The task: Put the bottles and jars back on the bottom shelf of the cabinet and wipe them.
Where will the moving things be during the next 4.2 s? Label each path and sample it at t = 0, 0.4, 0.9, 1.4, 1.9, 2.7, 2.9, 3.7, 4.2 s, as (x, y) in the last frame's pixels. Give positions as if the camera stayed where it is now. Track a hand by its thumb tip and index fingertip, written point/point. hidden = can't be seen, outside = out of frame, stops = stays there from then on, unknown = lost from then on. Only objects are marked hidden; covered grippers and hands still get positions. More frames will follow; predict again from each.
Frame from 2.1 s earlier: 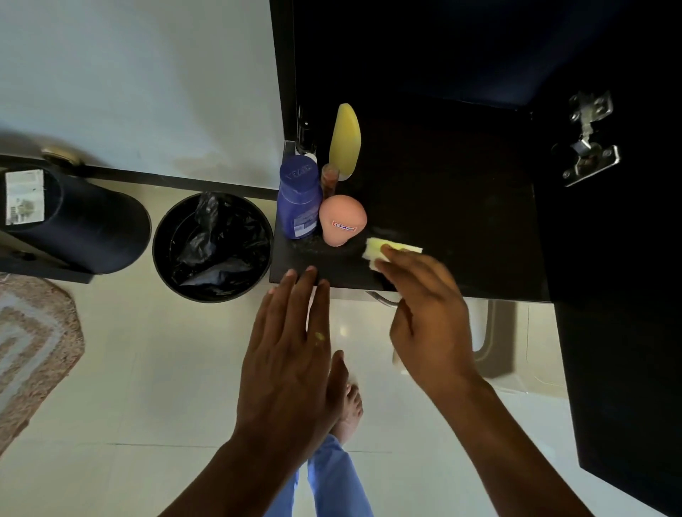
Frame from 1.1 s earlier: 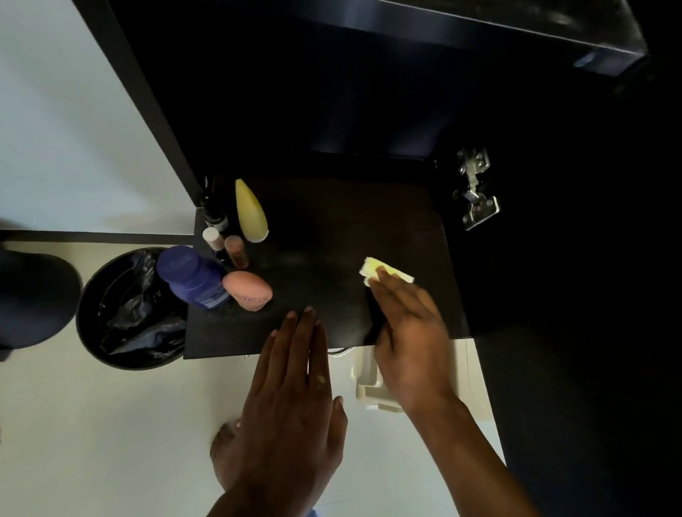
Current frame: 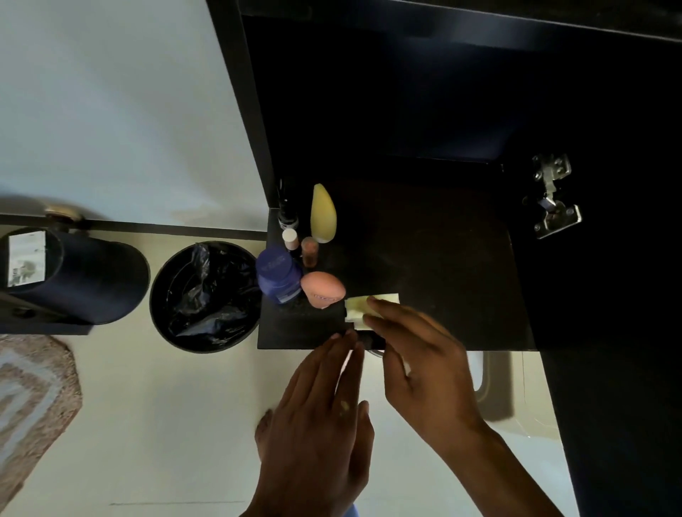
blue lotion bottle: (279, 274) (279, 274) (276, 281) (400, 232) (482, 161) (474, 138) (471, 141) (466, 148) (466, 148)
pink squeeze bottle with label: (323, 289) (323, 289) (319, 287) (447, 241) (507, 177) (496, 161) (496, 163) stops
left hand: (368, 411)/(358, 345) (304, 330)/(258, 304) (294, 291)/(266, 257) (414, 250)/(397, 193) (488, 170)/(481, 137) (486, 144)/(465, 125) (472, 153)/(455, 127) (290, 212)/(267, 164) (315, 257)/(305, 227)
right hand: (389, 341)/(369, 316) (339, 309)/(352, 255) (310, 296)/(318, 276) (439, 252)/(456, 224) (508, 172)/(521, 165) (509, 154)/(518, 153) (509, 158)/(519, 151) (324, 234)/(338, 174) (315, 236)/(318, 188)

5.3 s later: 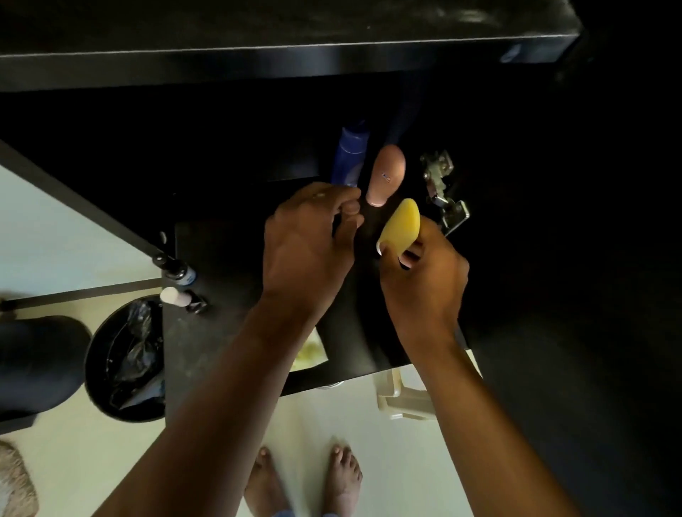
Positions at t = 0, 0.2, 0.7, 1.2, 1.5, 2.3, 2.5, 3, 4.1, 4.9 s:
folded yellowish wet wipe: (310, 353) (310, 353) (310, 353) (310, 353) (310, 353) (310, 353) (310, 353) (310, 353) (279, 352) (267, 309)
yellow squeeze bottle with white cap: (400, 227) (409, 215) (401, 219) (409, 220) stops
small tube with orange cap: (351, 208) (373, 200) (373, 206) (371, 213) stops
nail polish bottle with white cap: (182, 300) (182, 300) (182, 300) (182, 300) (182, 300) (213, 267) (296, 242) (408, 252) (400, 258) (400, 258)
small dark dropper bottle: (176, 270) (176, 270) (176, 270) (176, 270) (176, 270) (248, 258) (348, 265) (425, 259) (416, 270) (416, 270)
left hand: (354, 212)/(358, 195) (387, 190)/(383, 193) (379, 202)/(377, 188) (166, 296)/(134, 264) (180, 323)/(142, 290) (219, 275)/(208, 257) (301, 254)/(293, 235) (404, 265)/(409, 244) (247, 403)/(256, 378) (200, 414)/(198, 389)
right hand: (382, 240)/(405, 210) (392, 226)/(414, 201) (379, 240)/(410, 212) (243, 276)/(249, 253) (197, 280)/(184, 250) (248, 270)/(251, 247) (342, 277)/(348, 256) (415, 273)/(427, 257) (302, 387)/(281, 355) (286, 330)/(271, 312)

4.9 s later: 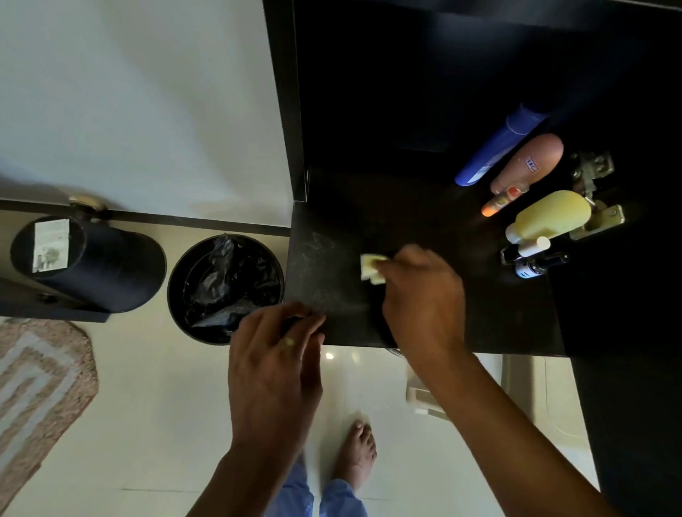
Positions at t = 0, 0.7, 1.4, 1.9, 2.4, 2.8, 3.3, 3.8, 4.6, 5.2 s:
folded yellowish wet wipe: (374, 268) (353, 256) (356, 202) (317, 196) (413, 228) (311, 237) (434, 215) (416, 263) (438, 294) (455, 318)
left hand: (310, 342)/(313, 319) (287, 345)/(277, 281) (285, 337)/(292, 268) (309, 309)/(303, 248) (302, 314)/(300, 246) (321, 307)/(307, 247) (350, 311)/(349, 246) (356, 306)/(350, 239) (284, 343)/(289, 261) (382, 339)/(389, 290)
right hand: (392, 291)/(382, 271) (375, 273)/(361, 257) (376, 216)/(365, 205) (335, 214)/(329, 204) (432, 257)/(425, 234) (320, 263)/(317, 250) (456, 248)/(447, 234) (431, 300)/(429, 272) (283, 326)/(288, 305) (477, 360)/(463, 323)

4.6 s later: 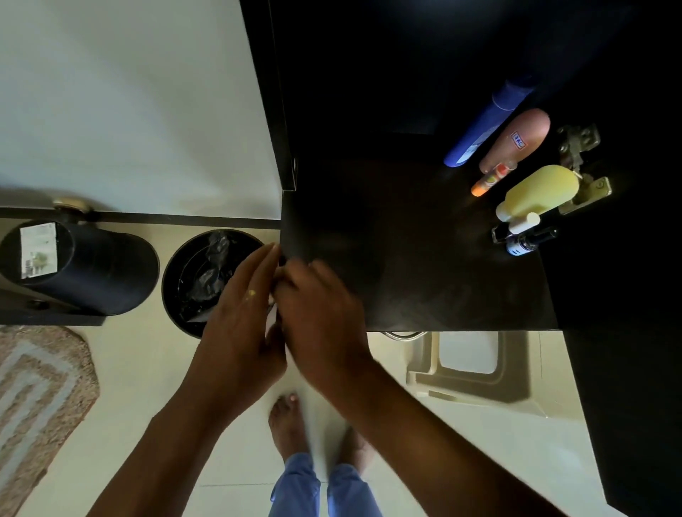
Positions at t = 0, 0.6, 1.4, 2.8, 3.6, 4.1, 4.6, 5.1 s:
folded yellowish wet wipe: (420, 276) (435, 299) (387, 222) (435, 237) (318, 298) (241, 294) (231, 272) (233, 269)
left hand: (279, 334)/(278, 252) (375, 324)/(380, 275) (378, 307)/(350, 234) (369, 317)/(354, 230) (317, 308)/(295, 243) (177, 348)/(165, 280) (104, 363)/(78, 309) (183, 315)/(155, 265)
right hand: (276, 317)/(280, 296) (471, 340)/(455, 303) (416, 259)/(409, 229) (466, 264)/(452, 248) (318, 335)/(313, 310) (219, 308)/(214, 297) (199, 276)/(184, 264) (205, 275)/(192, 262)

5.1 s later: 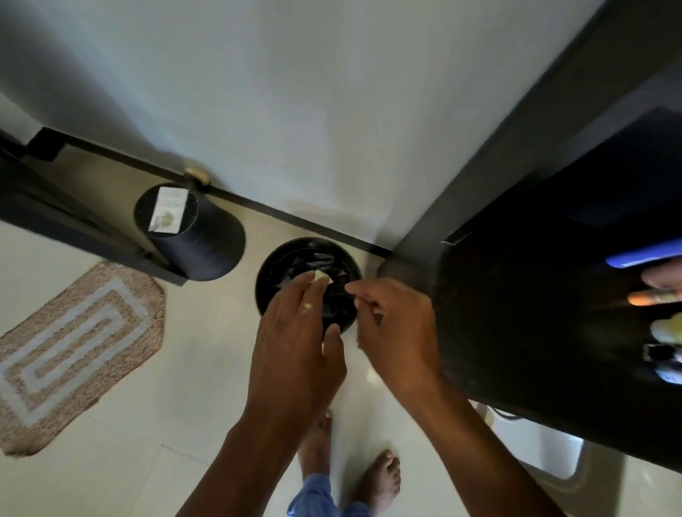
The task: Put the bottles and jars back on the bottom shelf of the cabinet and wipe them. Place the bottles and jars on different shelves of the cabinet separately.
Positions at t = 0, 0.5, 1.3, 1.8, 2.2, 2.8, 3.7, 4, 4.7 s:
pink squeeze bottle with label: (664, 275) (664, 275) (664, 275) (664, 275) outside outside outside hidden hidden
yellow squeeze bottle with white cap: (668, 329) (668, 329) (668, 329) outside outside outside outside hidden hidden
left hand: (333, 333)/(324, 279) (503, 388)/(525, 332) outside outside outside outside outside unknown
right hand: (359, 301)/(350, 285) (569, 384)/(567, 352) outside outside outside outside outside unknown

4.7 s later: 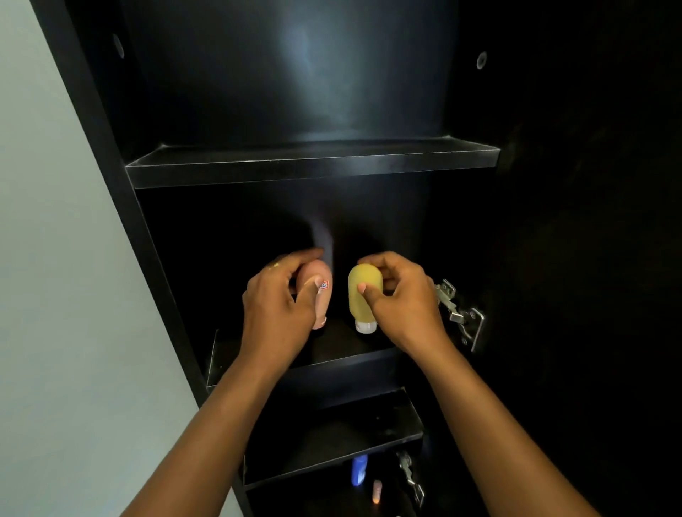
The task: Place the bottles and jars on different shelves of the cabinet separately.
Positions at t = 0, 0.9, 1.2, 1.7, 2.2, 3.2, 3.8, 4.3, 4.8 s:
blue lotion bottle: (359, 469) (359, 469) (359, 469) (359, 469) (358, 466) (319, 513) (335, 495) (332, 408) (326, 409)
small tube with orange cap: (376, 491) (376, 491) (376, 491) (376, 491) (376, 490) (340, 477) stops
left hand: (316, 275)/(316, 247) (318, 305)/(307, 276) (364, 479)/(366, 484) (357, 489)/(342, 465) (365, 466)/(352, 457) outside/(321, 510) (346, 511)/(338, 474) (333, 450)/(319, 405) (323, 470)/(316, 443)
right hand: (359, 283)/(359, 263) (375, 299)/(389, 272) (387, 433)/(387, 429) (394, 496)/(392, 474) (381, 490)/(378, 489) (344, 489)/(342, 478) (333, 516)/(331, 488) (331, 428)/(334, 410) (367, 429)/(362, 404)

